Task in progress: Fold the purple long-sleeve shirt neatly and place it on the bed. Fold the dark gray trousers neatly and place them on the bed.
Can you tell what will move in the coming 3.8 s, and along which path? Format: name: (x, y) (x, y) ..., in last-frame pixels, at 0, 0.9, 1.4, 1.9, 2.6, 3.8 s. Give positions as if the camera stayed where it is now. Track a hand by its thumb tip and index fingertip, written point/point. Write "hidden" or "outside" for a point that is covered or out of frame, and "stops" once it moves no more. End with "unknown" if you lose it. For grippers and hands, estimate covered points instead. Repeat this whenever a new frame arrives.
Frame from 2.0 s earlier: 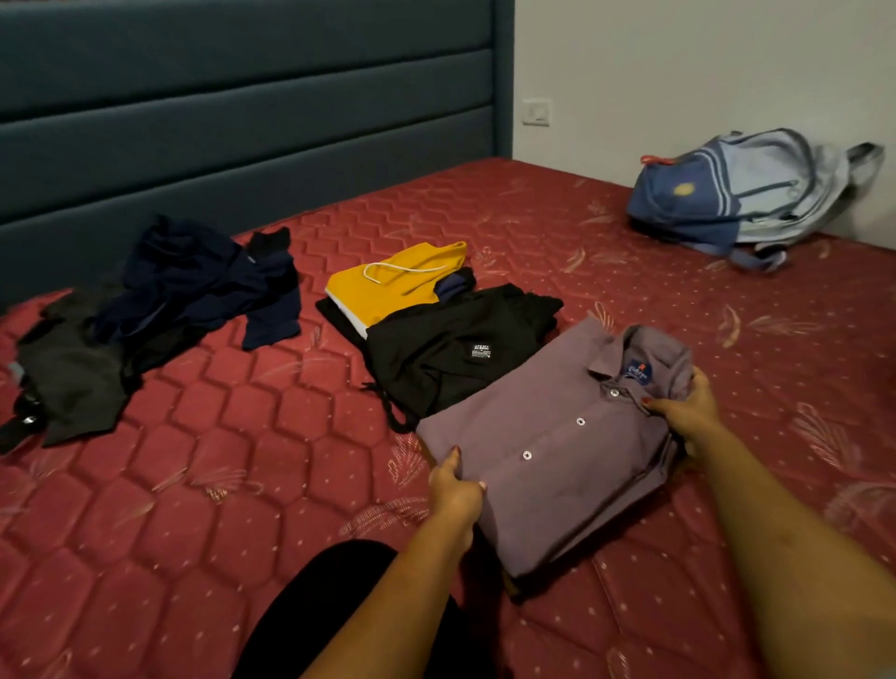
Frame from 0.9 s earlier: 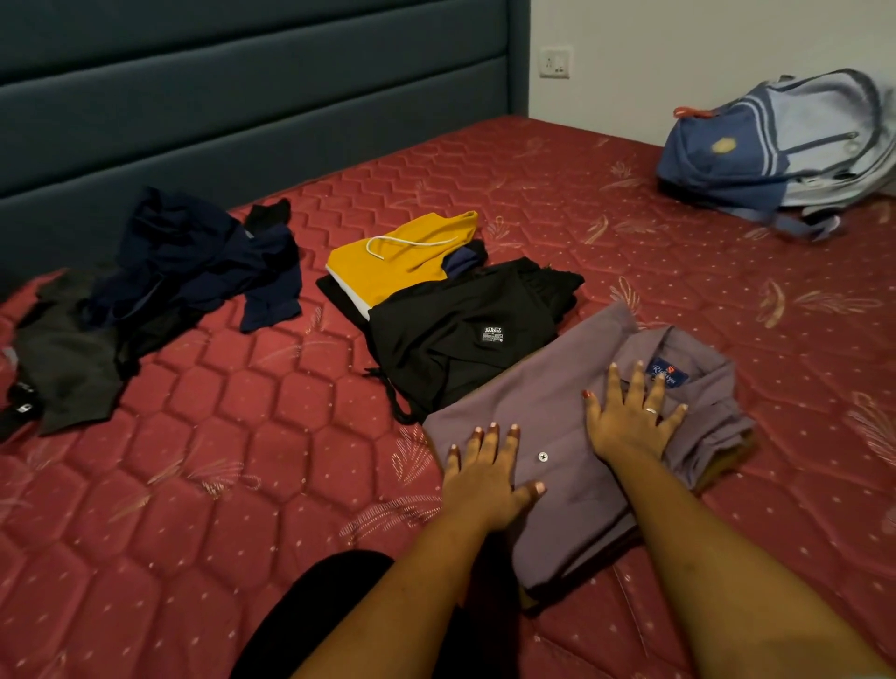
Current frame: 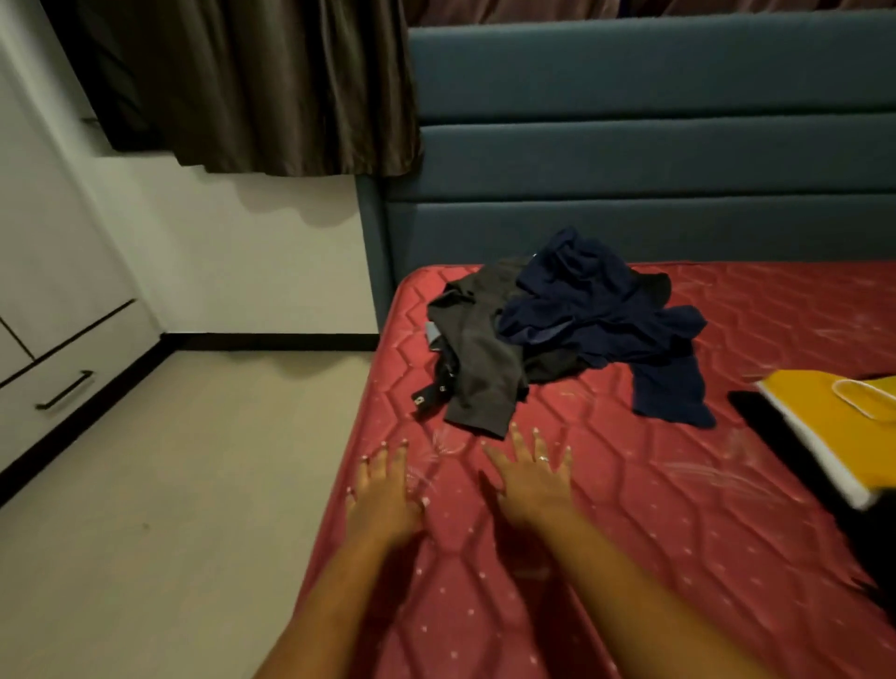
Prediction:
dark gray trousers: (479, 343) (468, 350) (487, 434) (442, 598) outside outside
left hand: (423, 492)/(398, 437) (423, 460)/(435, 478) (443, 556)/(473, 532) (393, 674)/outside outside/(515, 648) (532, 646)/(555, 620)
right hand: (497, 484)/(485, 435) (468, 479)/(459, 491) (491, 486)/(495, 505) (478, 626)/(412, 602) outside/(635, 638) outside/(646, 630)

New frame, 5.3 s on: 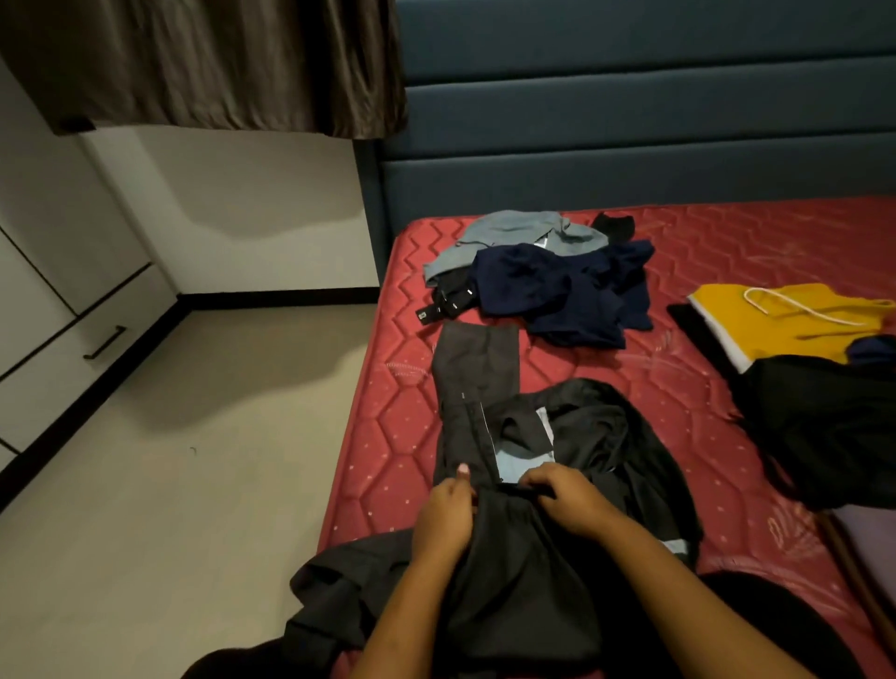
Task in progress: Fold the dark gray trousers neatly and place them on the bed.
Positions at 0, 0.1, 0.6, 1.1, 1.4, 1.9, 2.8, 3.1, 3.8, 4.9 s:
dark gray trousers: (525, 525) (525, 529) (532, 537) (518, 542) (507, 523) (503, 538) (518, 543) (527, 560) (524, 545) (521, 541)
left hand: (479, 469)/(479, 501) (503, 476)/(483, 493) (476, 525)/(476, 509) (476, 523)/(452, 552) (467, 508)/(459, 523) (466, 513)/(440, 535) (493, 561)/(452, 576) (484, 563)/(447, 560) (518, 498)/(492, 505) (491, 475)/(486, 489)
right hand: (537, 500)/(517, 498) (544, 505)/(520, 503) (573, 456)/(559, 449) (474, 508)/(468, 513) (473, 509)/(466, 507) (467, 513)/(473, 516) (529, 461)/(533, 464) (511, 494)/(517, 501) (525, 490)/(524, 448) (497, 469)/(497, 463)

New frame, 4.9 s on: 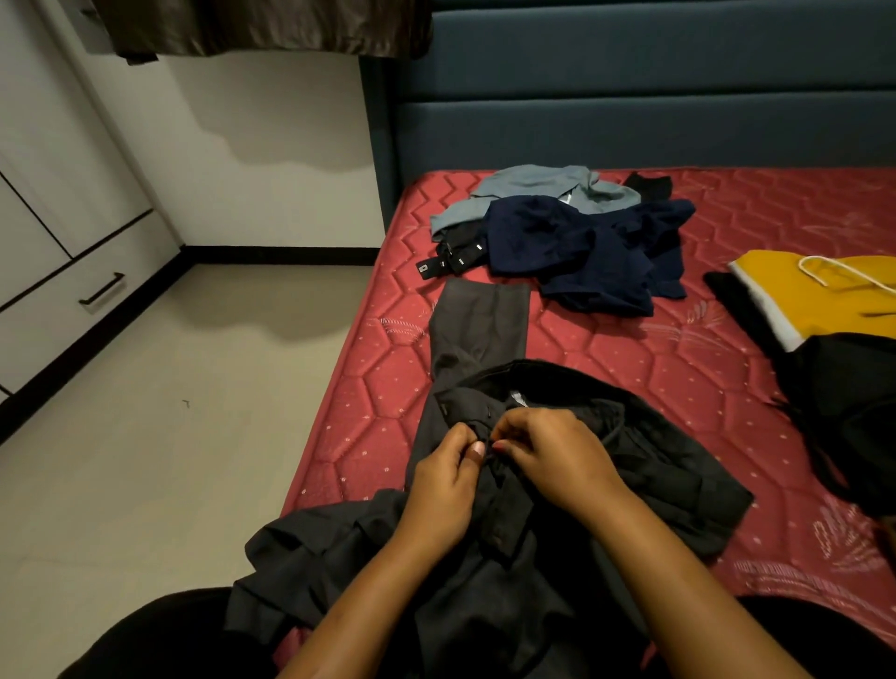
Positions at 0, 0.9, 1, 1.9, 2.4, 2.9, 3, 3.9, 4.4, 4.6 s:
dark gray trousers: (511, 525) (515, 541) (520, 542) (507, 539) (493, 526) (498, 534) stops
left hand: (480, 444)/(474, 461) (489, 428)/(484, 391) (490, 438)/(481, 397) (468, 447)/(475, 446) (463, 441)/(462, 447) (465, 444)/(467, 450) (465, 442)/(468, 448) (471, 428)/(458, 448) (467, 424)/(459, 440) (479, 428)/(479, 438)
right hand: (488, 438)/(489, 431) (575, 494)/(514, 478) (562, 499)/(509, 489) (492, 458)/(486, 448) (474, 449)/(475, 441) (475, 455)/(478, 443) (475, 454)/(477, 442) (466, 443)/(476, 434) (479, 438)/(485, 427) (483, 448)/(498, 434)

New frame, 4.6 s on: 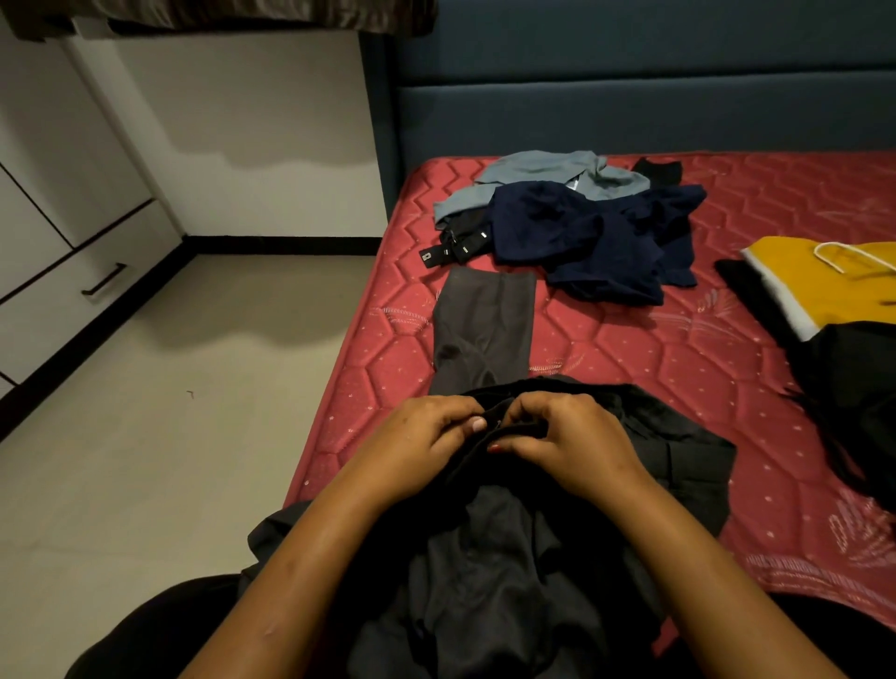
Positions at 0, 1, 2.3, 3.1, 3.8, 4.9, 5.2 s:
left hand: (484, 419)/(484, 429) (455, 440)/(460, 431) (467, 424)/(474, 437) (455, 438)/(448, 419) (445, 450)/(475, 420) (470, 415)/(464, 404) (502, 455)/(484, 449)
right hand: (488, 440)/(504, 425) (509, 431)/(514, 410) (482, 434)/(487, 417) (503, 461)/(504, 443) (478, 446)/(467, 432) (527, 447)/(543, 455) (497, 471)/(506, 469)

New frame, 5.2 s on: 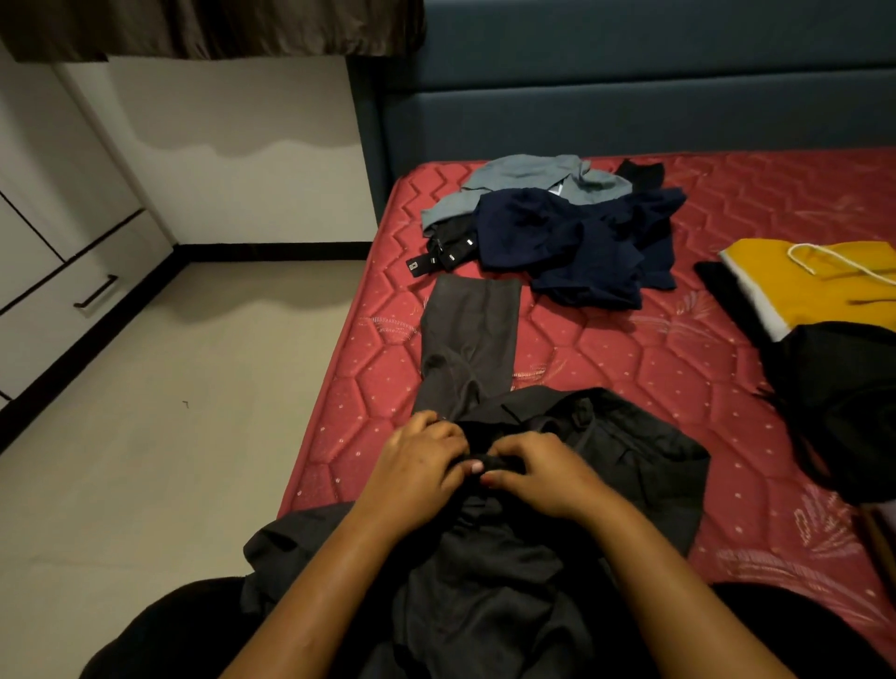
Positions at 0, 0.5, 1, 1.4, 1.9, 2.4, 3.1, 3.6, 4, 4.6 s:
dark gray trousers: (497, 529) (520, 528) (507, 432) (457, 464) (458, 467) (466, 423) (509, 233) (479, 383) (479, 386) (478, 395)
left hand: (483, 463)/(469, 456) (467, 394)/(476, 379) outside (391, 335)/(395, 234) (360, 311)/(369, 277) (338, 328)/(355, 319) (297, 304)/(324, 302) (330, 533)/(339, 491) (334, 516)/(349, 464) (311, 549)/(343, 507)
right hand: (480, 477)/(489, 475) (496, 488)/(503, 498) (507, 168)/(490, 143) (427, 277)/(414, 264) (571, 396)/(550, 347) (596, 299)/(594, 297) (693, 311)/(665, 290) (577, 522)/(556, 471) (604, 473)/(587, 449) (617, 540)/(603, 472)

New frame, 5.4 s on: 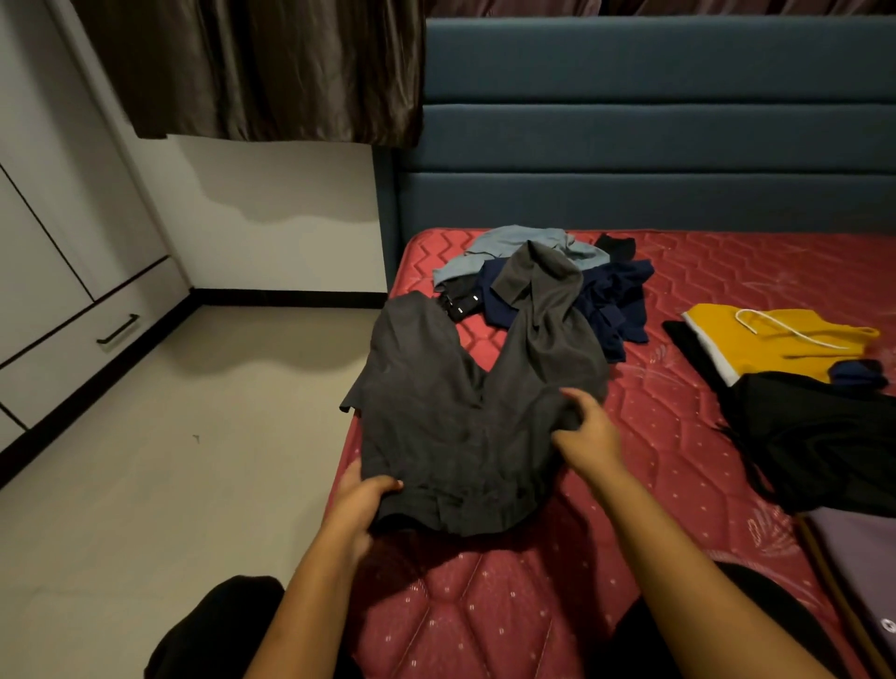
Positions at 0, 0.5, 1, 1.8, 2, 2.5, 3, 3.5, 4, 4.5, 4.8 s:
dark gray trousers: (473, 417) (443, 380) (450, 374) (436, 394) (420, 404) (423, 389) (547, 381) (540, 446) (553, 445) (586, 446) (600, 446)
left hand: (399, 489)/(395, 457) (436, 431)/(435, 410) (447, 416)/(453, 420) (391, 387)/(408, 380) (338, 322)/(357, 311) (197, 249)/(226, 226) (310, 407)/(332, 388) (426, 554)/(434, 504) (552, 457)/(541, 452) (552, 395)/(546, 395) (579, 398)/(573, 393)
right hand: (559, 438)/(558, 397) (446, 446)/(447, 406) (434, 458)/(438, 435) (429, 463)/(426, 427) (445, 496)/(441, 466) (564, 399)/(566, 388) (717, 419)/(716, 405) (616, 487)/(607, 459) (688, 458)/(688, 421) (809, 425)/outside (827, 446)/(871, 426)

